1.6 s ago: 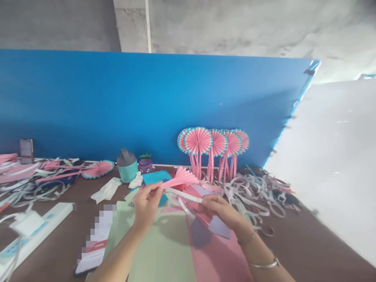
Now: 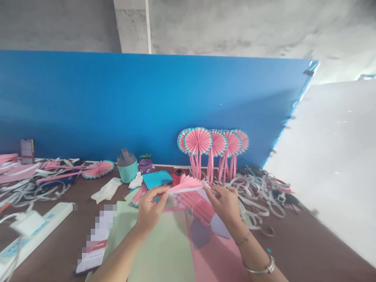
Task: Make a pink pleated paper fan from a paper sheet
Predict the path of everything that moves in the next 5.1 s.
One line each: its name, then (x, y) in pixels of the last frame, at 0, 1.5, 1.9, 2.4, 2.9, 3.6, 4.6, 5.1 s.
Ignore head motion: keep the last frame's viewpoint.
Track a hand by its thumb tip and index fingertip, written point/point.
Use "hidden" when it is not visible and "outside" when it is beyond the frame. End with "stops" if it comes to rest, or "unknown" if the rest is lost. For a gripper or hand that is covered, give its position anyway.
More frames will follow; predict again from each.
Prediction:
pink pleated paper piece: (186, 183) (185, 191) (185, 192) (185, 193) (185, 193) (183, 200) (176, 201) (174, 194)
white double-sided tape strip: (186, 190) (185, 195) (185, 196) (185, 196) (185, 197) (183, 204) (180, 203) (175, 197)
left hand: (168, 193)/(169, 190) (171, 196)/(170, 196) (171, 197)/(170, 197) (170, 196)/(170, 197) (171, 197)/(170, 198) (172, 202)/(170, 203) (176, 221)/(173, 181) (169, 191)/(177, 183)
right hand: (206, 186)/(212, 198) (203, 188)/(212, 202) (202, 189)/(212, 203) (202, 189)/(213, 203) (202, 190)/(214, 203) (197, 194)/(210, 206) (198, 192)/(208, 204) (194, 196)/(199, 207)

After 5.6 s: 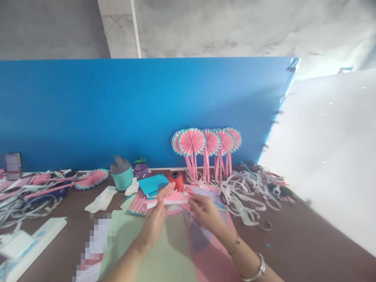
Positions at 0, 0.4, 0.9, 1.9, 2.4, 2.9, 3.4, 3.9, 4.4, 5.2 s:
pink pleated paper piece: (170, 197) (171, 201) (168, 202) (171, 225) (170, 198) (162, 197) (176, 210) (178, 203) (184, 196) (189, 204)
white double-sided tape strip: (170, 202) (169, 206) (167, 206) (167, 206) (167, 205) (162, 197) (176, 210) (178, 204) (184, 198) (179, 203)
left hand: (162, 197)/(170, 187) (164, 200)/(171, 187) (162, 199)/(169, 185) (179, 232)/(187, 211) (157, 197)/(167, 187) (158, 189)/(167, 184) (175, 198)/(182, 198) (167, 194)/(171, 194) (168, 198)/(170, 198) (180, 205)/(177, 209)
right hand: (190, 201)/(188, 209) (190, 202)/(187, 207) (190, 201)/(190, 208) (187, 202)/(189, 207) (195, 194)/(196, 201) (214, 191)/(208, 183) (187, 216)/(180, 207) (194, 211)/(188, 201) (201, 198)/(198, 190) (186, 208)/(182, 212)

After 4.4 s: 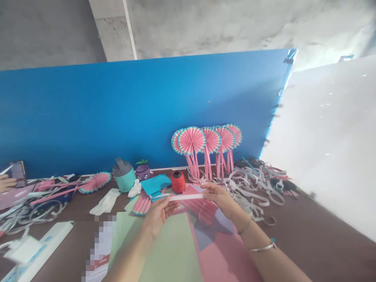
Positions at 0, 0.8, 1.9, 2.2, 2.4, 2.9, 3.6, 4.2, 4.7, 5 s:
pink pleated paper piece: (186, 195) (192, 202) (192, 201) (190, 197) (190, 196) stops
white double-sided tape strip: (186, 197) (182, 202) (182, 203) (182, 203) hidden hidden hidden hidden hidden hidden
left hand: (171, 197)/(173, 197) (183, 204)/(180, 209) (186, 207)/(185, 210) stops
right hand: (203, 196)/(200, 188) (189, 207)/(185, 211) (188, 207)/(188, 212) (188, 206)/(189, 211) (189, 205)/(188, 209) (189, 206)/(188, 209) stops

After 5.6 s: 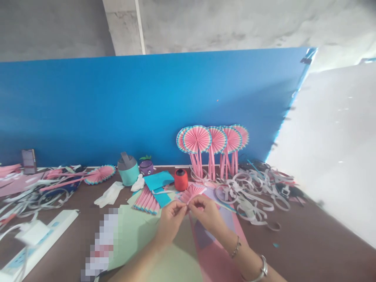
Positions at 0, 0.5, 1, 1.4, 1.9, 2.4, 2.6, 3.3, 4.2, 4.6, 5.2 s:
pink pleated paper piece: (193, 193) (193, 193) (193, 192) (193, 192) (193, 192) (192, 191) (192, 191) (192, 192) (194, 190) (195, 191) (184, 187)
left hand: (188, 207)/(188, 211) (188, 205)/(187, 209) (188, 206)/(188, 210) (187, 206)/(188, 210) (187, 207)/(187, 211) (188, 207)/(189, 210) (188, 205)/(188, 208) (189, 207)/(188, 209) (188, 207)/(189, 209) (188, 205)/(186, 207) (169, 191)/(166, 193)
right hand: (192, 207)/(191, 211) (191, 206)/(190, 210) (189, 204)/(189, 210) (191, 205)/(190, 211) (190, 205)/(190, 211) (193, 208)/(192, 211) (193, 208)/(193, 211) (192, 207)/(191, 210) (192, 206)/(190, 210) (193, 206)/(192, 209) (238, 182)/(237, 183)

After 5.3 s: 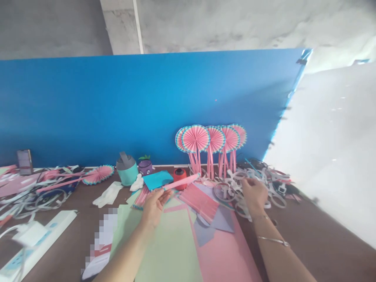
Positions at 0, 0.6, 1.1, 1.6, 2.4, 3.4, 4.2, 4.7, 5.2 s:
pink pleated paper piece: (181, 183) (180, 182) (180, 182) (191, 185) (188, 184) (194, 189) (196, 192) stops
pink pleated paper piece: (199, 202) (195, 197) (218, 178) (214, 182) (199, 203) (191, 202) stops
left hand: (165, 190)/(163, 191) (163, 190)/(162, 190) (165, 189)/(164, 191) (175, 203)/(178, 200) (172, 193)/(171, 194) (179, 198)/(178, 199) (182, 202)/(182, 204) stops
right hand: (243, 180)/(243, 180) (202, 204)/(201, 194) (221, 185)/(220, 183) (223, 185)/(222, 184) (207, 201)/(200, 197) (192, 204)/(185, 207) stops

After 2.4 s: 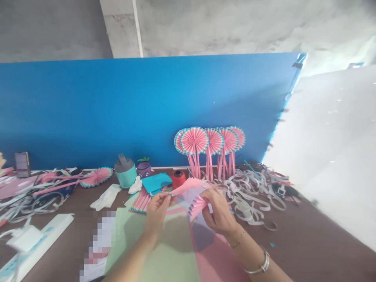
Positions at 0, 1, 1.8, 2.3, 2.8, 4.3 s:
pink pleated paper piece: (187, 186) (193, 191) (195, 194) stops
pink pleated paper piece: (198, 205) (190, 204) (192, 202) stops
left hand: (171, 195)/(170, 196) (178, 201)/(177, 201) (181, 204)/(181, 207) (182, 205)/(184, 207) (182, 205)/(184, 207) (183, 209)/(184, 209)
right hand: (206, 203)/(199, 199) (190, 207)/(184, 210) (192, 206)/(186, 207) (192, 206)/(186, 208) (192, 206)/(186, 209) (188, 211)/(186, 212)

